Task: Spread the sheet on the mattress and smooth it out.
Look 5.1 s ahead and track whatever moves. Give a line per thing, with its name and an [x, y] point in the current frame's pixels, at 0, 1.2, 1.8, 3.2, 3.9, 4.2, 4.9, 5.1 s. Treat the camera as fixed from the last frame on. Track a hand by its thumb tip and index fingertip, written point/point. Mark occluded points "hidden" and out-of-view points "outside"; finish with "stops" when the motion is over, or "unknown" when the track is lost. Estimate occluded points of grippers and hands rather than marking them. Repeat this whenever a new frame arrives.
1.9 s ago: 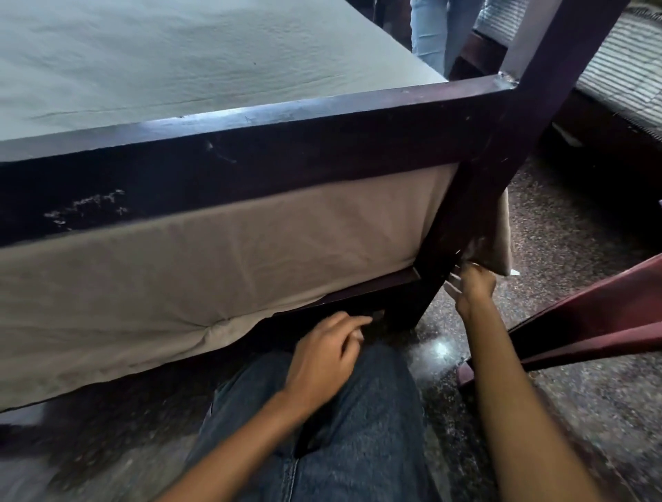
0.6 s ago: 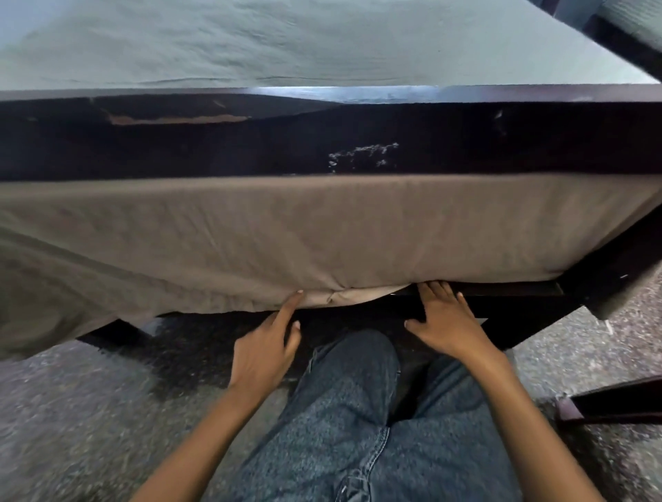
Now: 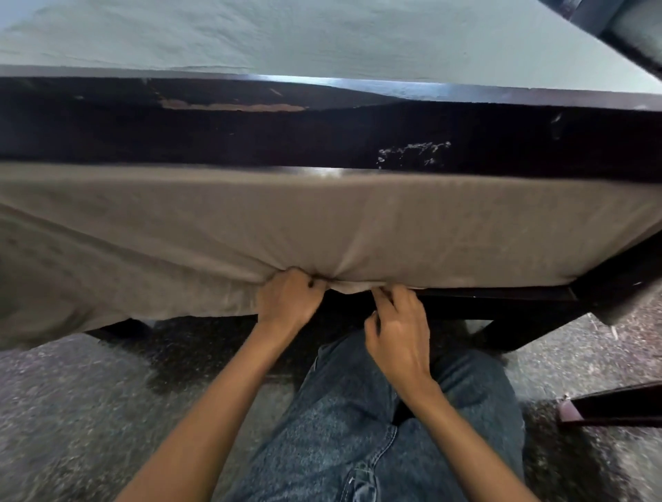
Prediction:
beige bed sheet: [321, 223] [303, 220] [255, 222] [254, 218] [226, 219] [217, 219] [216, 210] [207, 211]
left hand: [319, 272]/[313, 288] [309, 284]/[311, 273] [228, 314]/[229, 292] [203, 311]/[214, 284] [96, 324]/[112, 293] [98, 318]/[96, 285] [91, 325]/[77, 289] [68, 314]/[64, 281]
right hand: [377, 322]/[377, 293] [340, 329]/[339, 297] [300, 341]/[304, 288] [248, 350]/[265, 308] [197, 325]/[207, 305] [178, 334]/[184, 313] [119, 322]/[161, 272] [129, 327]/[156, 273]

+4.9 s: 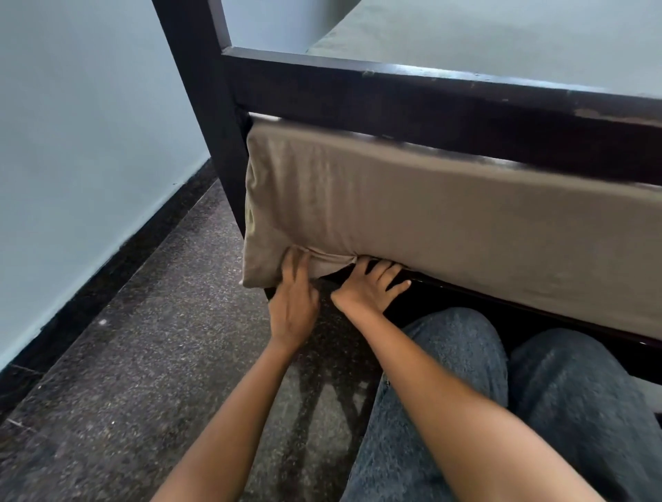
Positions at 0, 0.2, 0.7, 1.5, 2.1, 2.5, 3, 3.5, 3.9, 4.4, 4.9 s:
beige bed sheet: [445, 212] [438, 212] [440, 213] [462, 219] [455, 217] [451, 216] [436, 210] [419, 202] [422, 208] [421, 207] [417, 205]
left hand: [312, 285]/[308, 253] [299, 272]/[299, 244] [284, 248]/[290, 248] [286, 261]/[296, 237] [289, 279]/[301, 268] [312, 275]/[318, 243] [277, 263]/[283, 248] [280, 237]/[278, 244] [271, 270]/[275, 242] [283, 254]/[281, 238] [247, 254]/[237, 238]
right hand: [333, 289]/[368, 256] [341, 296]/[368, 256] [341, 314]/[344, 279] [357, 314]/[357, 276] [327, 285]/[347, 245] [325, 287]/[346, 247] [311, 289]/[310, 259] [282, 279]/[289, 248] [268, 282]/[275, 267] [294, 295]/[291, 276] [269, 267]/[274, 237]

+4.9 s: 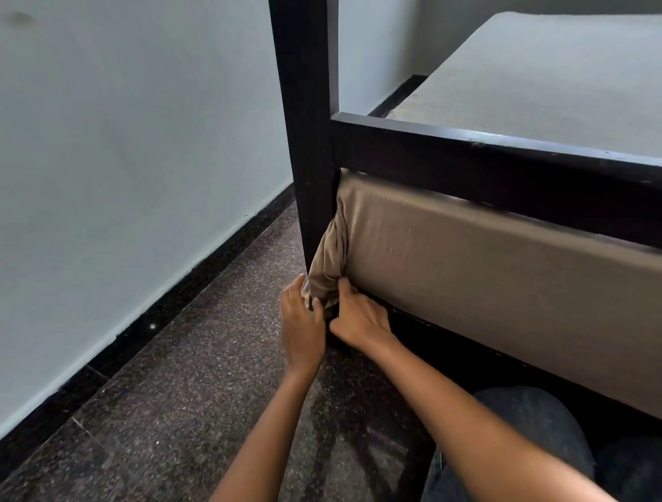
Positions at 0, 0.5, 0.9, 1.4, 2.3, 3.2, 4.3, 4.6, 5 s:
beige bed sheet: [502, 269] [504, 270] [506, 271] [419, 230] [422, 105] [421, 127] [413, 129] [406, 120] [399, 118]
left hand: [314, 296]/[307, 279] [350, 287]/[348, 274] [319, 297]/[329, 286] [306, 243]/[320, 241] [287, 235]/[292, 237] [287, 234]/[299, 242] [260, 263]/[267, 241] [289, 215]/[303, 213] [292, 206]/[292, 200]
right hand: [334, 313]/[341, 282] [358, 310]/[347, 260] [349, 299]/[352, 257] [334, 282]/[339, 267] [347, 266]/[349, 269] [329, 291]/[350, 273] [335, 297]/[343, 284] [356, 285]/[352, 278] [356, 270]/[347, 255]

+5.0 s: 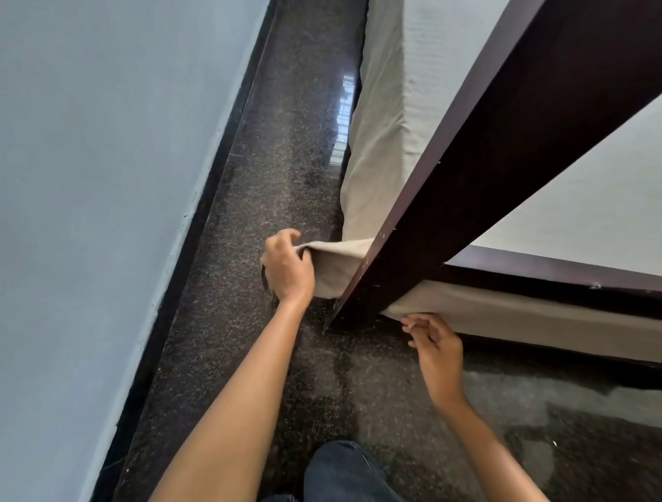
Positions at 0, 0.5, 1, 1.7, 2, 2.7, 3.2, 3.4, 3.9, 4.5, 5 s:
beige bed sheet: [414, 135] [415, 127] [436, 82] [437, 101] [458, 60] outside outside outside outside [564, 133] [483, 171]
left hand: [300, 249]/[296, 240] [334, 282]/[328, 281] [283, 258]/[280, 261] [272, 240]/[283, 238] [261, 204]/[263, 210] [329, 6]/[329, 34] outside/[429, 14] outside/[413, 36] [397, 70]/[395, 100] [395, 205]/[409, 245] [384, 213]/[403, 243]
right hand: [411, 326]/[403, 319] [408, 332]/[399, 318] [341, 341]/[329, 338] [291, 257]/[297, 260] [267, 217]/[274, 215] [313, 29]/[333, 54] outside/[424, 29] [408, 15]/[409, 52] [376, 84]/[380, 104] [373, 264]/[373, 282] [365, 283]/[361, 290]

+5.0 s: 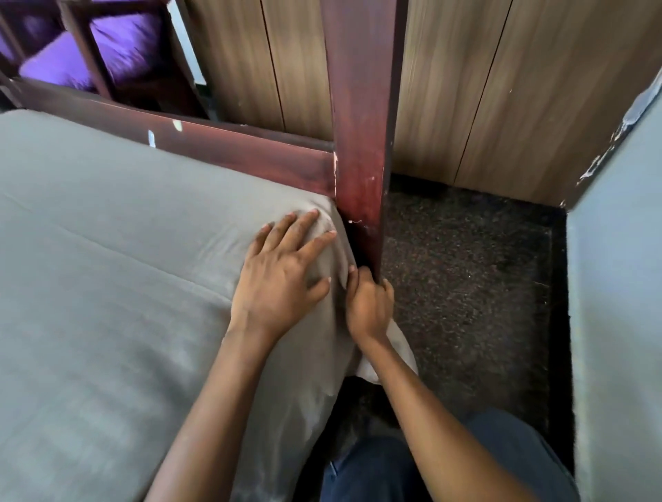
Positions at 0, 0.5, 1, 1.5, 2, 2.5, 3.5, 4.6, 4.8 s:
beige bed sheet: [155, 300] [133, 317] [146, 310] [134, 333] [125, 334] [151, 320] [149, 317] [146, 325] [151, 321]
left hand: [322, 279]/[328, 232] [315, 270]/[328, 244] [356, 377]/[352, 325] [320, 376]/[315, 355] [320, 352]/[328, 331] [335, 359]/[344, 344] [352, 353]/[366, 328] [312, 371]/[290, 372] [308, 384]/[291, 369]
right hand: [357, 264]/[356, 277] [361, 297]/[364, 310] [376, 299]/[386, 310] [356, 315]/[360, 312] [343, 331]/[337, 319] [363, 308]/[369, 307] [352, 303]/[359, 317] [341, 283]/[317, 285] [333, 267]/[309, 268]

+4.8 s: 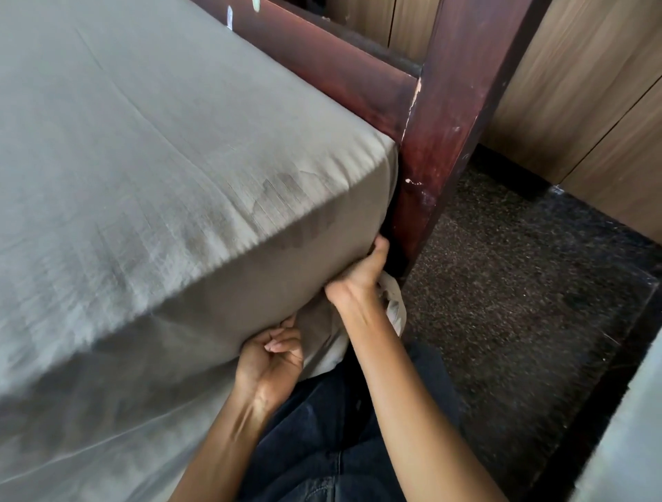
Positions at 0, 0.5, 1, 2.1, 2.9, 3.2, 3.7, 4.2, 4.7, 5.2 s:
beige bed sheet: [165, 212] [166, 208] [164, 220] [167, 225] [169, 232] [165, 235] [165, 235] [170, 243] [120, 269] [90, 282]
left hand: [293, 337]/[285, 314] [286, 338]/[293, 305] [283, 341]/[298, 307] [281, 345]/[298, 303] [282, 344]/[299, 303] [282, 346]/[298, 301] [287, 347]/[301, 300] [315, 338]/[315, 306] [253, 409]/[269, 375] [269, 363]/[251, 348]
right hand: [372, 229]/[347, 220] [392, 253]/[361, 249] [403, 278]/[386, 269] [372, 240]/[354, 232] [379, 256]/[367, 243] [358, 297]/[354, 293] [370, 283]/[371, 283] [344, 302]/[349, 282] [284, 339]/[298, 309] [286, 372]/[288, 336]

